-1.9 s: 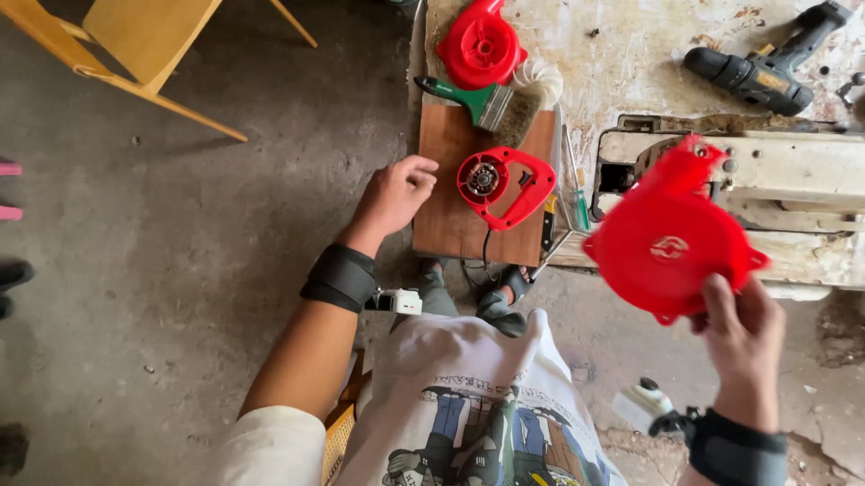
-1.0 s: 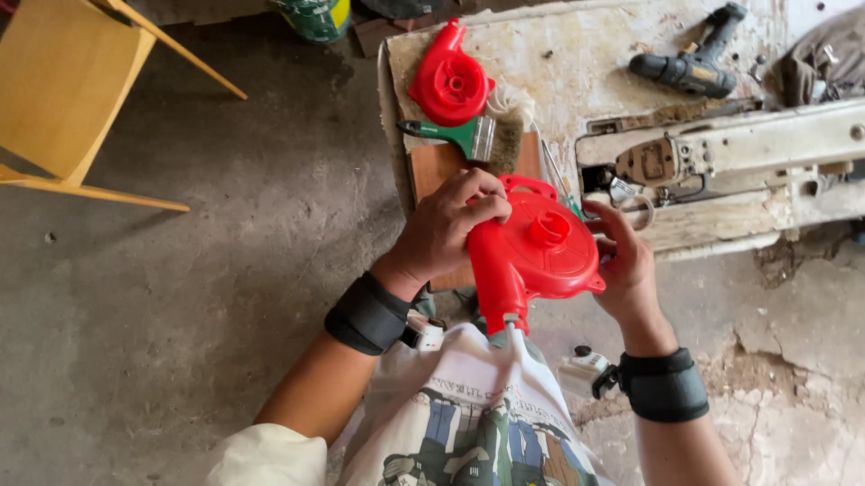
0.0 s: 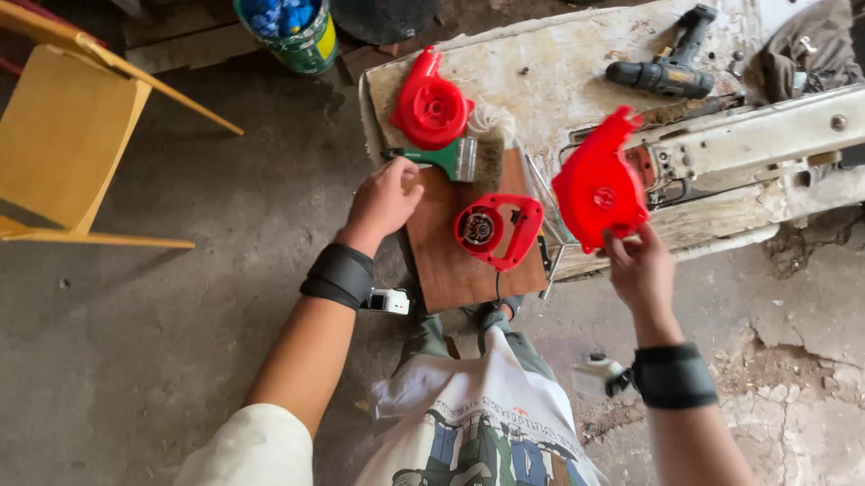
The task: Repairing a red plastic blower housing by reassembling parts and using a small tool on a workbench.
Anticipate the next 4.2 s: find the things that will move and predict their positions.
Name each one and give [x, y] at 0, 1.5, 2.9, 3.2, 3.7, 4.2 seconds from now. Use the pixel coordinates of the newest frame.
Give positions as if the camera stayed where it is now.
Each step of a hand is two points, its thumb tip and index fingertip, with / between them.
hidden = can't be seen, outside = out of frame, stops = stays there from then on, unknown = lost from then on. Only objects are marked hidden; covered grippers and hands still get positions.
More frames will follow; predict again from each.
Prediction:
red blower cover half with round inlet: [599, 192] [554, 134] stops
red blower housing half with holes: [431, 108] [433, 60] [492, 222] [499, 219] [532, 198] [510, 197]
left hand: [423, 186]/[415, 169] [438, 86]/[428, 30] [452, 221]/[451, 189] [470, 201]/[465, 170] [483, 164]/[490, 141] [472, 178]/[475, 162]
right hand: [608, 230]/[613, 227] [644, 285]/[639, 281] [532, 232]/[535, 218] [544, 227]/[538, 217] [559, 204]/[555, 197] [559, 185]/[562, 169]

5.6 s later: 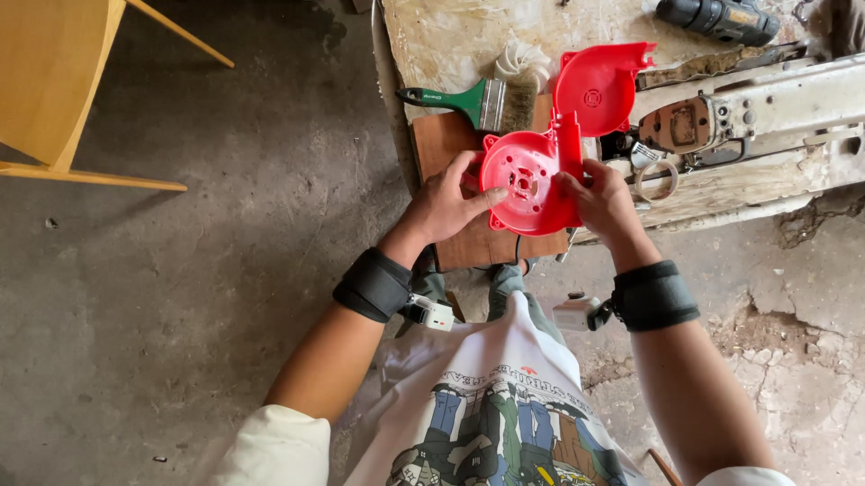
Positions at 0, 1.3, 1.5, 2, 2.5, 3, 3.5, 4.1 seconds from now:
red blower housing half with holes: [527, 182] [520, 188] [518, 189] [518, 189] [514, 186] [510, 194] [510, 197] [516, 169]
left hand: [504, 194]/[486, 159] [485, 196]/[475, 171] [494, 194]/[475, 167] [496, 195]/[475, 166] [495, 195]/[479, 170] [488, 220]/[488, 173] [484, 206]/[485, 171] [493, 202]/[487, 157]
right hand: [561, 174]/[559, 173] [551, 179]/[563, 172] [547, 181]/[562, 170] [537, 186]/[566, 170] [537, 186]/[570, 173] [536, 188]/[573, 155] [503, 248]/[499, 217] [526, 201]/[531, 191]

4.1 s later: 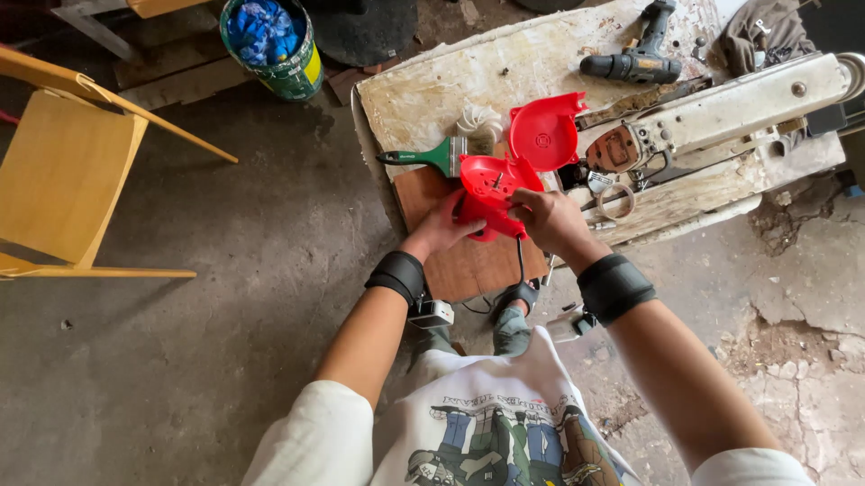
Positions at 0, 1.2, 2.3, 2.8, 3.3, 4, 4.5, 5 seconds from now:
red blower housing half with holes: [497, 186] [491, 216] [519, 217] [515, 224] stops
red motor body with handle: [484, 219] hidden [592, 185] stops
left hand: [484, 225]/[472, 190] [473, 226]/[457, 202] [478, 243]/[462, 240] [437, 296]/[433, 305] [450, 307]/[448, 327] [481, 262]/[473, 284] [617, 152]/[603, 155] [574, 192]/[563, 182]
right hand: [511, 212]/[514, 204] [504, 237]/[517, 211] [593, 211]/[595, 210] [656, 206]/[652, 202] [651, 185]/[651, 175] [663, 199]/[671, 186] [667, 224]/[694, 198] [661, 225]/[687, 197]

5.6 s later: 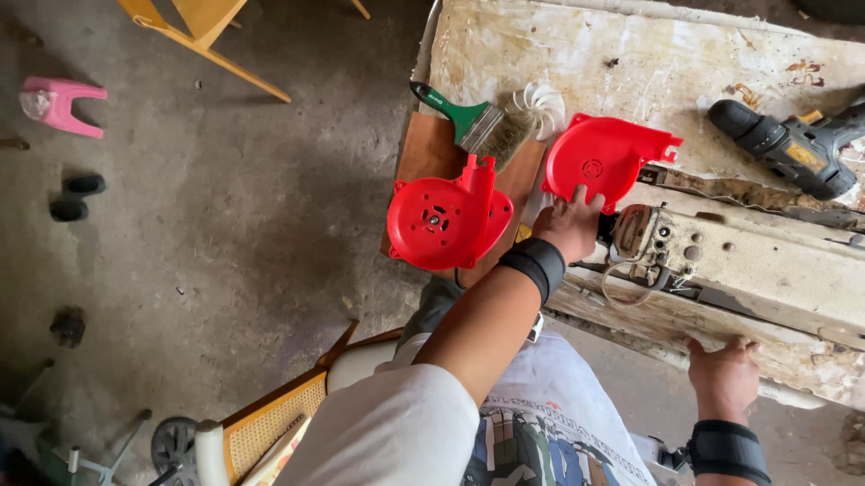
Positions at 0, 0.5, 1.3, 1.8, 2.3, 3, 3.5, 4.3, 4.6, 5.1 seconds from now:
small screwdriver with clear and green handle: [563, 234] [563, 234] [563, 234] [563, 234] [563, 234] [563, 234] hidden hidden [557, 258] [505, 217]
small metal screw: hidden hidden hidden hidden hidden [532, 285] [433, 203] stops
left hand: [585, 226]/[593, 202] [581, 231]/[587, 213] [434, 224]/[435, 200] [308, 256]/[305, 238] [312, 255]/[310, 237] [363, 194]/[352, 189] [435, 209]/[437, 175] [443, 203]/[449, 173] [439, 201]/[450, 166] [450, 209]/[471, 169]
right hand: [685, 340]/[748, 338] [694, 341]/[754, 340] [686, 293]/[692, 280] [684, 294]/[687, 282] [688, 286]/[692, 280] [556, 297]/[566, 294] [455, 215]/[461, 213] [490, 244]/[509, 237] [497, 254]/[505, 236] [448, 209]/[460, 193]

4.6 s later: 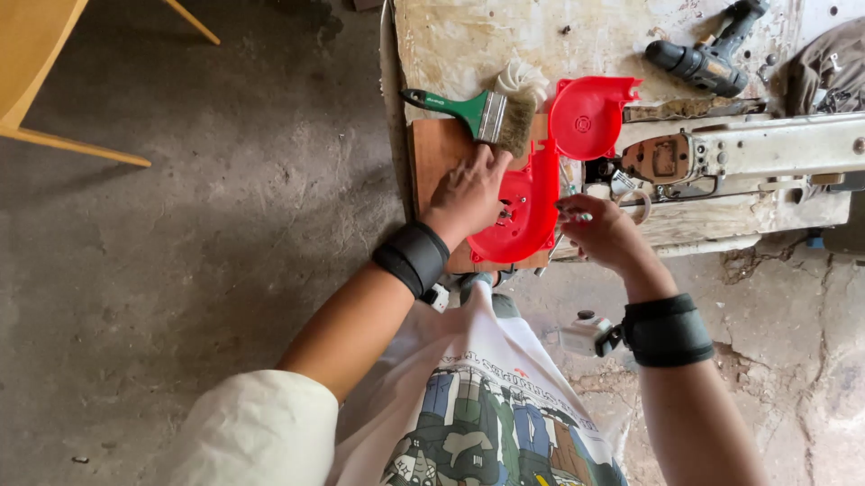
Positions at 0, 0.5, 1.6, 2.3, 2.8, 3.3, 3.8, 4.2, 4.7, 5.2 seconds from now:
small screwdriver with clear and green handle: [574, 216] [537, 195] [545, 201] [558, 198] [549, 204] [556, 196] [550, 201] stops
left hand: [497, 200]/[502, 163] [505, 204]/[522, 160] stops
right hand: [566, 228]/[559, 211] [535, 203]/[539, 185] [534, 203]/[553, 203] [558, 209]/[560, 189] [551, 218]/[553, 193] [548, 203]/[562, 194] [551, 213]/[548, 194] [543, 211]/[557, 201] [551, 214]/[548, 195] [543, 210]/[548, 194]

